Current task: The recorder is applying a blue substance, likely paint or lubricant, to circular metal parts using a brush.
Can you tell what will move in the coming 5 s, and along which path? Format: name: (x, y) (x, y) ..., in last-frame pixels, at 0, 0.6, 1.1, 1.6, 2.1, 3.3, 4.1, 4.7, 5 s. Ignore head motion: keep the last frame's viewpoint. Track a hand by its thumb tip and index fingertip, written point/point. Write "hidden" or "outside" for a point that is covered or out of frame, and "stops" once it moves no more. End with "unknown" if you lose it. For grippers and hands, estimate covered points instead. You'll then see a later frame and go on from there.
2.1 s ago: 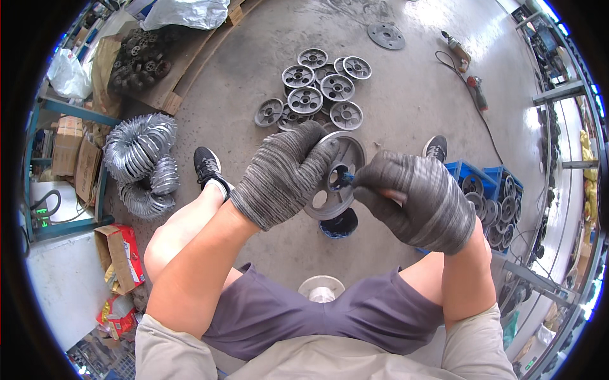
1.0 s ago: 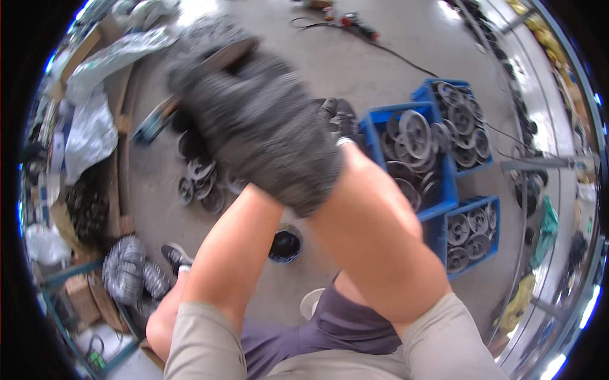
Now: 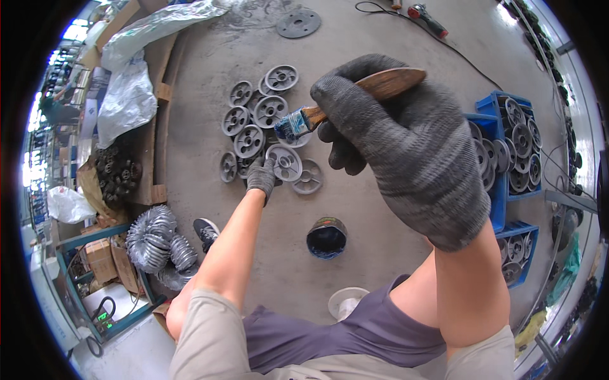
wooden-handled paintbrush: (338, 104) (181, 250) (182, 246) (200, 281) (229, 276) (247, 30) (353, 90) (205, 218) (187, 257)
grey metal pulley wheel: (284, 162) (160, 261) (190, 246) (201, 263) (219, 249) (454, 130) hidden hidden hidden
grey metal pulley wheel: (305, 177) (305, 177) (305, 177) (305, 177) (305, 177) (305, 177) (305, 177) (149, 247) (150, 280)
left hand: (250, 161)/(249, 161) (147, 240)/(160, 229) (152, 245)/(167, 234) (155, 243)/(178, 224) (174, 255)/(187, 244) (400, 102)/(390, 104) (273, 183)/(265, 182) (151, 210)/(159, 194) (146, 244)/(158, 229)
right hand: (302, 91)/(310, 88) (168, 253)/(177, 236) (175, 252)/(176, 236) (212, 291)/(190, 284) (232, 286)/(220, 273) (142, 56)/(146, 114) (352, 79)/(345, 73) (186, 209)/(203, 193) (179, 259)/(179, 243)

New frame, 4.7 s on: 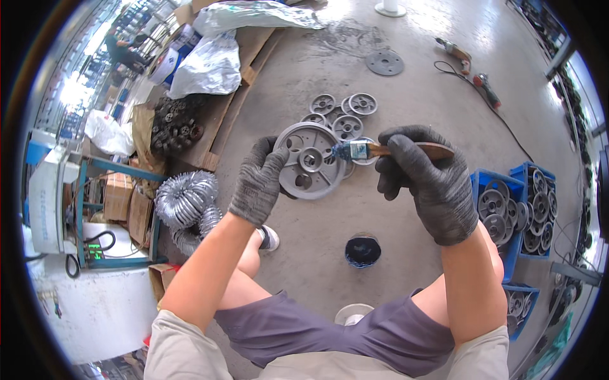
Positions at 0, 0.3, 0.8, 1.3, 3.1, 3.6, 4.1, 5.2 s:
wooden-handled paintbrush: (388, 150) (344, 176) (338, 184) (350, 202) (386, 119) (469, 107) (466, 147) (370, 250)
grey metal pulley wheel: (310, 160) (299, 183) (308, 192) (315, 203) (398, 150) hidden hidden hidden
grey metal pulley wheel: hidden hidden hidden hidden hidden hidden (310, 166) (287, 175)
left hand: (287, 149)/(290, 144) (270, 169)/(282, 166) (271, 169)/(289, 168) (283, 177)/(296, 174) (312, 130)/(328, 116) (393, 175)/(393, 177) (305, 172)/(304, 176) (254, 161)/(264, 155)
right hand: (396, 136)/(384, 141) (341, 173)/(337, 167) (336, 192)/(327, 178) (354, 214)/(341, 201) (371, 120)/(364, 112) (455, 117)/(460, 115) (461, 146)/(463, 138) (369, 252)/(370, 249)

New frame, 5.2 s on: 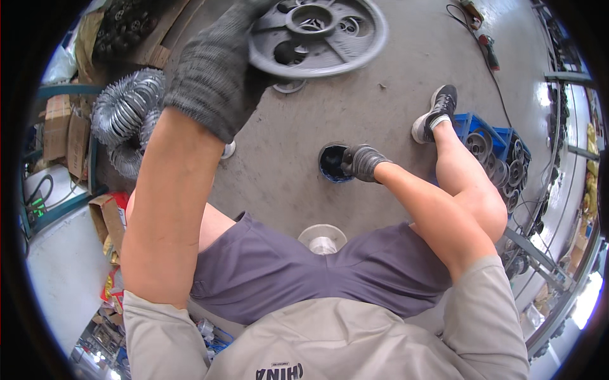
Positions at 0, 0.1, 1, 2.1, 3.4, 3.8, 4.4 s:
wooden-handled paintbrush: (345, 163) (332, 162) (391, 64) (395, 81) (523, 27) (543, 39) (497, 68)
grey metal pulley wheel: (314, 24) (289, 12) (268, 44) (317, 96) hidden (496, 166) hidden
left hand: (248, 6)/(263, 5) outside (252, 14)/(251, 20) (301, 52)/(307, 45) (418, 42)/(398, 18) (469, 107)/(461, 109) (251, 77)/(248, 81)
right hand: (345, 166)/(344, 163) (336, 168)/(336, 164) (398, 46)/(386, 60) (399, 92)/(388, 73) (527, 19)/(517, 17) (541, 36)/(535, 36) (514, 65)/(502, 62)

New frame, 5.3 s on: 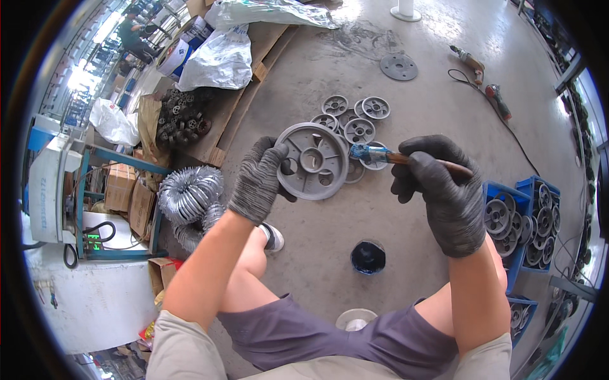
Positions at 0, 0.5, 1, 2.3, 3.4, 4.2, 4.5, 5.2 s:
wooden-handled paintbrush: (404, 160) (362, 197) (360, 207) (388, 194) (373, 212) (470, 97) (497, 120) (465, 160)
grey metal pulley wheel: (311, 161) (319, 189) (317, 201) (304, 204) (311, 203) (529, 217) (537, 224) hidden
grey metal pulley wheel: (339, 161) (339, 161) (339, 161) (339, 161) (339, 161) (339, 161) (339, 161) (314, 168)
left hand: (286, 148)/(292, 149) (298, 168)/(306, 170) (303, 174)/(312, 176) (305, 184)/(306, 177) (305, 178)/(310, 178) (474, 172)/(468, 169) (392, 168)/(391, 165) (316, 166)/(315, 175)
right hand: (414, 158)/(404, 150) (361, 210)/(352, 188) (361, 216)/(346, 202) (386, 193)/(380, 186) (368, 218)/(364, 208) (463, 102)/(450, 105) (470, 99)/(471, 103) (466, 153)/(465, 151)

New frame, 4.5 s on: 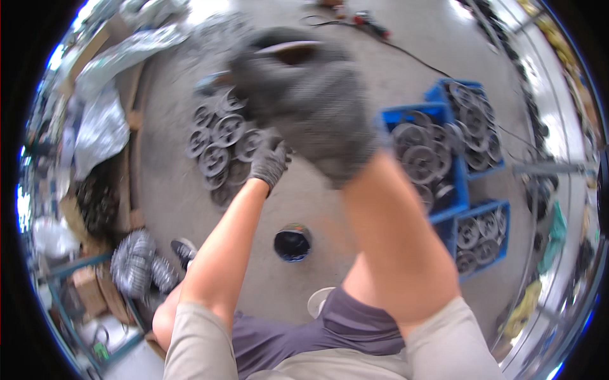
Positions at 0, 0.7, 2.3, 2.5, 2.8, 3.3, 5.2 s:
wooden-handled paintbrush: (257, 63) (288, 123) (283, 245) (256, 228) (205, 212) (186, 228) (199, 244)
grey metal pulley wheel: (215, 175) (209, 171) (137, 251) (124, 275) (88, 321) (100, 298) (140, 276)
left hand: (265, 153)/(265, 149) (217, 179)/(221, 186) (120, 237)/(129, 230) (123, 238)/(128, 229) (137, 227)/(147, 225) (155, 222)/(168, 218) (161, 228)/(171, 223)
right hand: (185, 80)/(194, 81) (282, 116)/(288, 111) (279, 242)/(286, 243) (249, 224)/(256, 226) (198, 205)/(207, 207) (193, 238)/(182, 229) (204, 247)/(191, 241)

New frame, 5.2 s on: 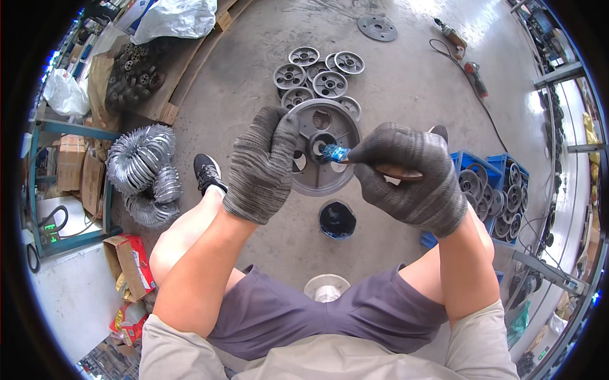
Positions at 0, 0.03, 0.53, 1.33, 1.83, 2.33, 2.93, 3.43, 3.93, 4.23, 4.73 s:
wooden-handled paintbrush: (366, 161) (364, 162) (396, 137) (367, 157) (373, 146) (362, 169) (445, 70) (498, 65) (518, 123) (479, 127) (417, 140)
grey metal pulley wheel: (322, 147) (321, 147) (314, 139) (312, 141) (318, 146) (321, 153) (290, 143) (487, 192) hidden hidden hidden
grey metal pulley wheel: hidden hidden hidden hidden hidden hidden hidden (464, 162) (464, 162) (464, 162) (341, 117)
left hand: (296, 118)/(296, 122) (296, 116)/(296, 122) (284, 111)/(286, 118) (291, 112)/(290, 115) (299, 121)/(296, 120) (301, 127)/(300, 126) (265, 107)/(274, 112) (466, 138)/(455, 138) (212, 137)/(207, 131) (277, 148)/(267, 149) (262, 120)/(252, 117)
right hand: (367, 168)/(362, 153) (362, 170)/(357, 155) (394, 141)/(388, 134) (370, 165)/(358, 151) (377, 135)/(370, 137) (364, 178)/(355, 164) (441, 68)/(422, 62) (496, 63)/(490, 59) (525, 119)/(513, 113) (481, 124)/(481, 123) (412, 139)/(408, 132)

